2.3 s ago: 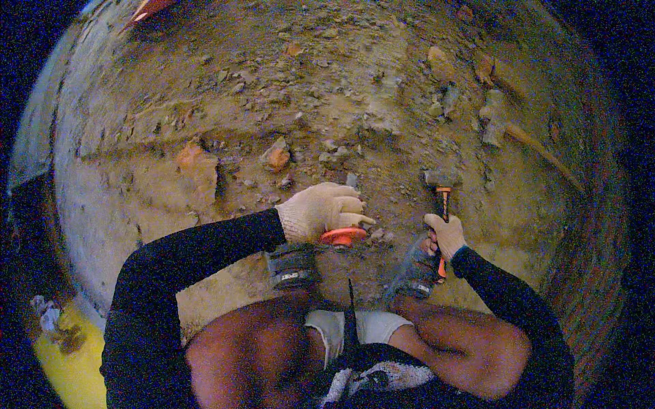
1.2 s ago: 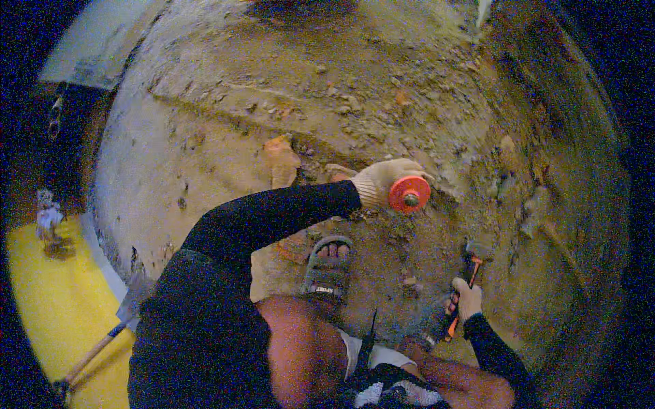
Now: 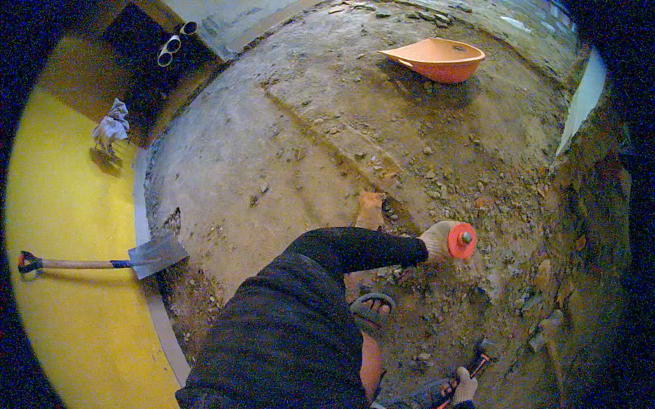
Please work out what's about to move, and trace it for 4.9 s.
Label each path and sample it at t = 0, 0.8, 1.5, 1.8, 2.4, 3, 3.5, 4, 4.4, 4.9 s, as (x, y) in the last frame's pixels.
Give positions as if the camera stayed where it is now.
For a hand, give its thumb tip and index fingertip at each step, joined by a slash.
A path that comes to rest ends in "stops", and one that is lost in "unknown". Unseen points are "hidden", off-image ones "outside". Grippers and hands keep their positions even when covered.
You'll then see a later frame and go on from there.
chisel with orange hand guard: (460, 240) (469, 186) (451, 196) (455, 159) (437, 147) (459, 184) (468, 191) stops
small hammer with orange and black handle: (476, 368) (474, 367) (477, 365) (476, 363) (476, 364) (480, 362) (537, 196) (530, 185) (520, 191) (514, 200)
left hand: (465, 244)/(468, 242) (473, 193)/(474, 187) (455, 205)/(457, 190) (459, 163)/(458, 151) (437, 150)/(438, 138) (459, 197)/(464, 178) (469, 204)/(476, 193) (471, 209)/(476, 200) (471, 210)/(476, 204) (468, 203)/(472, 195)
right hand: (461, 369)/(460, 377) (461, 367)/(460, 377) (462, 365)/(461, 376) (460, 365)/(459, 375) (461, 365)/(460, 375) (466, 363)/(464, 372) (520, 218)/(527, 218) (513, 204)/(518, 208) (508, 206)/(513, 213) (503, 221)/(513, 224)

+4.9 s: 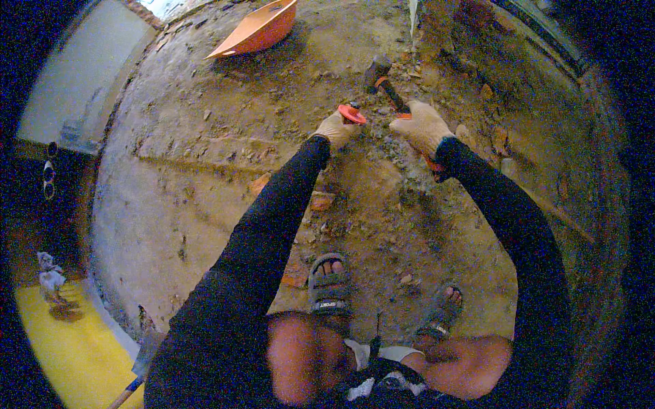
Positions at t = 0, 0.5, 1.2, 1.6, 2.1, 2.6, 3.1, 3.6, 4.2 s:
chisel with orange hand guard: (349, 118) (347, 116) (335, 142) (382, 187) (366, 163) (378, 150) (382, 158) (378, 165) (380, 166)
small hammer with orange and black handle: (394, 97) (388, 109) (426, 265) stops
left hand: (358, 127)/(358, 117) (357, 124)/(358, 116) (348, 146)/(342, 134) (381, 175)/(385, 168) (377, 174)/(374, 163) (390, 159)/(388, 151) (396, 169)/(391, 160) (387, 175)/(384, 162) (390, 178)/(388, 165)
right hand: (394, 123)/(409, 120) (386, 138)/(400, 136) (425, 287)/(435, 279) (426, 282)/(433, 283) stops

